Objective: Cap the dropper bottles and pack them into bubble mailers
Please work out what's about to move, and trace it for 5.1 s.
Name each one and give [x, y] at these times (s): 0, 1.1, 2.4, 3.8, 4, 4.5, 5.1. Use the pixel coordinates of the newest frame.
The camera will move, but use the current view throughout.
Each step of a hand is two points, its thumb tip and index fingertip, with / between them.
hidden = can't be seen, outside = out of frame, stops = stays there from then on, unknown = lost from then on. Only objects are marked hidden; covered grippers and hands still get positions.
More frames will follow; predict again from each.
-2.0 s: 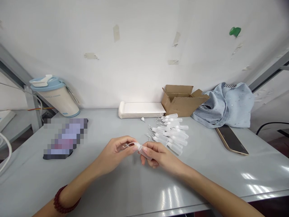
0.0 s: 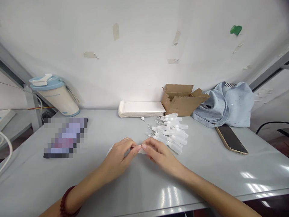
translucent dropper bottle: hidden hidden [108, 157] [108, 157] [108, 157] [108, 157] [126, 150]
small white needle-tip cap: [143, 119] [143, 119] [143, 119] hidden hidden [118, 129] [119, 130]
left hand: [139, 145]/[136, 155] [141, 144]/[136, 159] [140, 154]/[139, 160] [144, 117]/[143, 121] [139, 119]/[139, 125] [117, 129]/[117, 130] [119, 130]/[120, 131]
right hand: [141, 145]/[144, 152] [143, 148]/[145, 149] [145, 146]/[150, 153] [161, 127]/[161, 128] [161, 126]/[161, 127] [118, 153]/[125, 148] [125, 152]/[129, 151]

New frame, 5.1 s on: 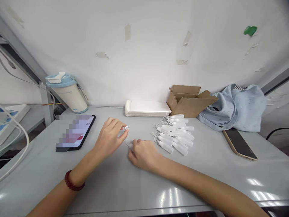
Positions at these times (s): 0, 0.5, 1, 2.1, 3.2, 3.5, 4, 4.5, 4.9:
translucent dropper bottle: [132, 148] [155, 146] [154, 154] [157, 154] [151, 153] [152, 151] [155, 152] stops
small white needle-tip cap: [127, 128] [145, 142] [149, 147] [152, 151] [149, 152] stops
left hand: [126, 128]/[127, 129] [144, 142]/[144, 143] [146, 148]/[145, 150] [150, 151]/[150, 155] [147, 155]/[144, 161] [149, 150]/[147, 158] [149, 147]/[145, 164] [149, 152]/[143, 162] [146, 146]/[141, 161]
right hand: [131, 150]/[135, 149] [154, 145]/[152, 152] [154, 149]/[154, 163] [154, 142]/[152, 147] [152, 148]/[154, 158] [151, 148]/[150, 156] [154, 155]/[149, 150] [153, 149]/[154, 159] [154, 155]/[149, 150]

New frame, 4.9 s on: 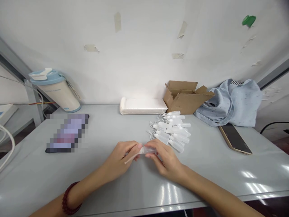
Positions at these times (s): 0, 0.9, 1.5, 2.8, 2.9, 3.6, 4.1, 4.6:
translucent dropper bottle: [149, 151] [149, 149] [151, 149] [153, 144] [153, 144] [156, 139] [155, 142] [154, 144]
small white needle-tip cap: [142, 150] [144, 150] [143, 150] [145, 146] [146, 146] [151, 141] [149, 143] [147, 145]
left hand: [141, 144]/[135, 160] [142, 149]/[138, 160] [142, 147]/[138, 163] [140, 143]/[141, 148] [139, 141]/[140, 138] [140, 145]/[141, 150] [142, 144]/[143, 151] [141, 146]/[142, 153]
right hand: [148, 154]/[144, 148] [147, 148]/[145, 151] [152, 149]/[146, 146] [148, 145]/[149, 146] [150, 142]/[151, 145] [155, 135]/[157, 142] [154, 137]/[155, 144] [151, 141]/[153, 145]

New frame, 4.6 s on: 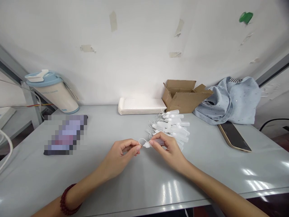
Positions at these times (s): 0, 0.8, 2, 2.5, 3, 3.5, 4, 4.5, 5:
translucent dropper bottle: [153, 143] [151, 145] [151, 146] [130, 127] [125, 125] [126, 125] [128, 130] stops
small white needle-tip cap: [146, 145] [145, 146] [144, 148] [126, 129] [121, 128] [122, 127] [122, 131] stops
translucent dropper bottle: hidden hidden hidden [164, 127] [163, 125] [157, 128] [152, 135] [150, 139] [151, 139]
left hand: [140, 147]/[141, 153] [140, 147]/[140, 155] [138, 148]/[138, 154] [121, 131]/[121, 136] [118, 132]/[113, 141] [125, 133]/[124, 139] [137, 147]/[138, 150] [137, 144]/[136, 155] [138, 144]/[135, 156]
right hand: [150, 141]/[152, 145] [150, 142]/[150, 147] [147, 145]/[148, 149] [162, 127]/[161, 127] [167, 126]/[164, 123] [166, 126]/[162, 124] [159, 130]/[156, 132] [157, 131]/[156, 136] [157, 131]/[156, 136]

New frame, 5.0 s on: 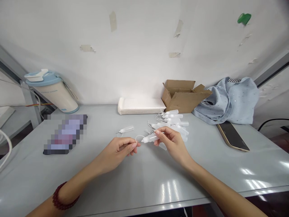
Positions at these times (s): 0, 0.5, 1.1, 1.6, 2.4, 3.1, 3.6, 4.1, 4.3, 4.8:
translucent dropper bottle: [127, 129] [127, 129] [127, 129] [127, 129] [127, 129] [127, 129] [127, 129] [124, 126] [123, 125] [121, 125]
translucent dropper bottle: [150, 138] [149, 139] [148, 142] [150, 145] [150, 151] [149, 147] [132, 131] [129, 128] [127, 126] [127, 125]
left hand: [137, 143]/[135, 155] [137, 143]/[135, 155] [136, 145]/[134, 157] [138, 147]/[137, 157] [138, 152]/[137, 161] [137, 148]/[139, 152] [124, 136]/[121, 140] [123, 135]/[120, 141] [122, 134]/[121, 140] [121, 133]/[120, 139]
right hand: [157, 130]/[155, 135] [155, 132]/[155, 137] [153, 138]/[153, 142] [151, 136]/[151, 144] [146, 151]/[149, 159] [145, 148]/[147, 153] [156, 136]/[154, 137] [156, 139]/[156, 139] [157, 138]/[157, 140] [161, 133]/[159, 136]

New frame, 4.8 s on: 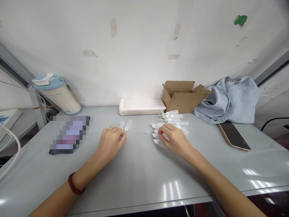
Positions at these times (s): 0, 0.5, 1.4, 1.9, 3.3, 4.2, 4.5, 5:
translucent dropper bottle: hidden [158, 145] [154, 151] [155, 153] [156, 151] [158, 159] [158, 158] [158, 155]
left hand: [123, 133]/[122, 139] [129, 136]/[127, 143] [139, 146]/[140, 151] [140, 150]/[142, 154] [140, 150]/[142, 156] [142, 158]/[145, 166] [142, 159]/[145, 165] [141, 155]/[145, 161]
right hand: [161, 133]/[160, 136] [160, 145]/[160, 145] [155, 153]/[154, 158] [154, 152]/[152, 158] [153, 150]/[152, 156] [156, 156]/[155, 166] [157, 154]/[156, 166] [155, 152]/[154, 161]

